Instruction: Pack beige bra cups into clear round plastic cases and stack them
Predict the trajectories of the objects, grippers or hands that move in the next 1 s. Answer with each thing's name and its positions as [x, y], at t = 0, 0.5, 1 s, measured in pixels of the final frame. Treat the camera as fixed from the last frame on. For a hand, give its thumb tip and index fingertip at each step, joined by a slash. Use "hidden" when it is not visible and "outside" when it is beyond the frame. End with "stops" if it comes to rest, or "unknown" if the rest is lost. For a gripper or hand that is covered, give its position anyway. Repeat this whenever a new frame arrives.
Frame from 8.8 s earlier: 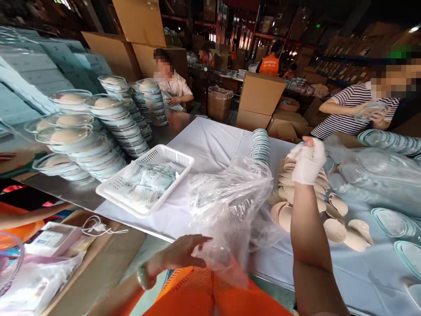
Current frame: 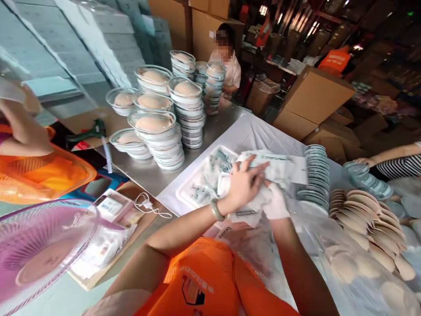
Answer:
bunch of white and teal packets: [263, 180] [219, 175] [220, 180]
left hand: [260, 173]/[265, 165] [212, 180]/[207, 172] [200, 193]/[202, 181]
right hand: [245, 179]/[246, 176] [221, 182]/[228, 170] [213, 213]/[207, 202]

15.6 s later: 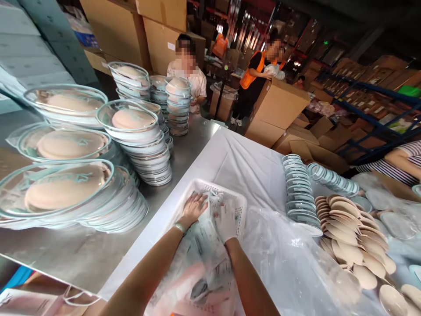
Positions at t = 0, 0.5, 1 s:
bunch of white and teal packets: [201, 241] [197, 240] [204, 225]
left hand: [207, 201]/[208, 195] [196, 191]/[200, 183] [183, 287]/[188, 251]
right hand: [217, 212]/[223, 202] [232, 206]/[235, 196] [193, 287]/[205, 254]

